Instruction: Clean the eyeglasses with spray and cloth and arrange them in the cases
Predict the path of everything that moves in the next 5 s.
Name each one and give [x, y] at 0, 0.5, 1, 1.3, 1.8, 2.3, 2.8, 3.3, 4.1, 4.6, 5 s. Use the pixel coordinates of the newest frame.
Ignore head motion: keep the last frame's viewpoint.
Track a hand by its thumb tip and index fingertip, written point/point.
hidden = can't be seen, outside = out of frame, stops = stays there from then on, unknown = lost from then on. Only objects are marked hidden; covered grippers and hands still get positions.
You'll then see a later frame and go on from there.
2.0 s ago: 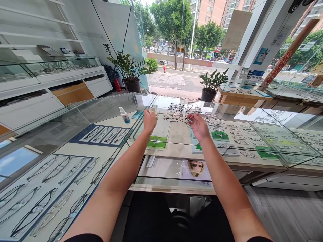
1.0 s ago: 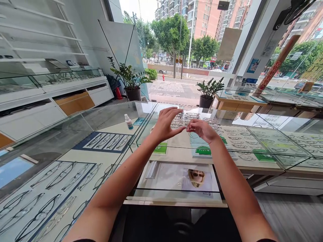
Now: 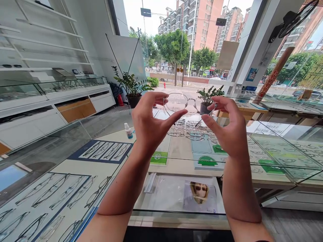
left hand: [187, 112]/[169, 98] [186, 117]/[169, 100] [186, 119]/[172, 101] [187, 119]/[173, 101] [189, 119]/[175, 101] [188, 118]/[176, 102] [187, 117]/[176, 100] [187, 116]/[176, 100] stops

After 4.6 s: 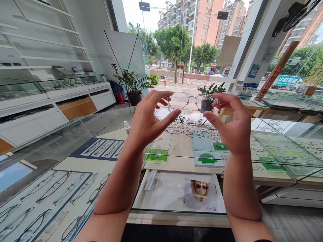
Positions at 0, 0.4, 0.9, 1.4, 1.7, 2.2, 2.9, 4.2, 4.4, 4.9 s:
round thin metal eyeglasses: [192, 101] [192, 102] [191, 104] [191, 104] [191, 104] [192, 104] [186, 99] [187, 99] [185, 99] [188, 101]
left hand: [183, 113]/[175, 97] [183, 112]/[175, 97] [186, 114]/[174, 98] [188, 116]/[174, 97] [187, 115]/[174, 98] [187, 116]/[175, 97] [179, 109]/[168, 87] [180, 110]/[166, 87] [178, 107]/[166, 87] [183, 111]/[170, 90]
right hand: [203, 113]/[211, 96] [203, 113]/[211, 97] [204, 113]/[209, 98] [203, 113]/[206, 98] [203, 113]/[205, 99] [203, 114]/[206, 99] [197, 111]/[205, 92] [214, 102]/[210, 98] stops

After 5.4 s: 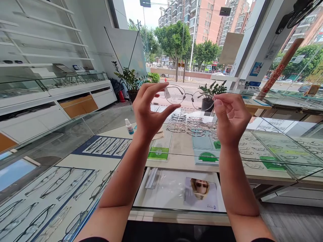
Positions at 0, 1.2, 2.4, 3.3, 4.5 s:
round thin metal eyeglasses: [189, 97] [187, 101] [194, 107] [185, 98] [181, 112]
left hand: [182, 110]/[169, 85] [181, 109]/[172, 88] [188, 112]/[181, 96] [186, 101]/[182, 103] [180, 111]/[178, 111]
right hand: [217, 102]/[212, 98] [207, 103]/[207, 100] [196, 109]/[194, 111] [214, 112]/[212, 113] [238, 141]/[240, 140]

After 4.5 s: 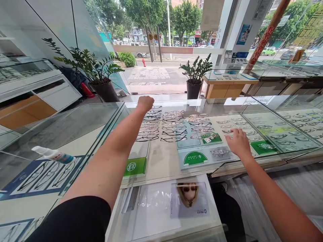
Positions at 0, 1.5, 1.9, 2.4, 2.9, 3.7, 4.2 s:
thin gold-tone eyeglasses: hidden [208, 130] [218, 217] [200, 158] [199, 155] [198, 158] [198, 158]
left hand: [154, 105]/[153, 106] [206, 135]/[204, 135] [209, 209]/[205, 214] [194, 157]/[194, 158] [195, 154]/[195, 154] [235, 195]/[222, 197] [205, 126]/[203, 125]
right hand: [228, 134]/[230, 132] [229, 132]/[239, 126] stops

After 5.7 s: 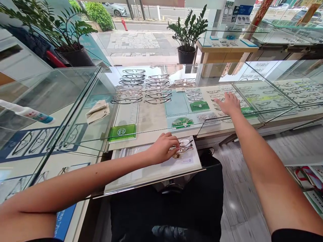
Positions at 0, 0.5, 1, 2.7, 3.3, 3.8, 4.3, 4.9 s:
thin pinkish metal eyeglasses: [182, 147] [172, 113] [178, 105] hidden hidden [177, 107] stops
left hand: [180, 148]/[177, 152] [169, 116]/[169, 117] [176, 110]/[176, 112] unknown

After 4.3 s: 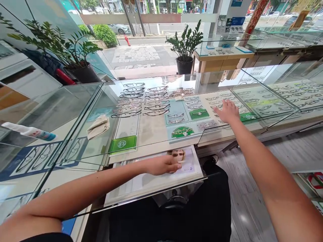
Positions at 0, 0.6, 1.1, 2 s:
thin rose-gold eyeglasses: [181, 94] [181, 94] [185, 91] [186, 164]
left hand: [185, 167]/[169, 173] [182, 92]/[181, 96] [181, 95]/[180, 95] [175, 168]/[178, 170]

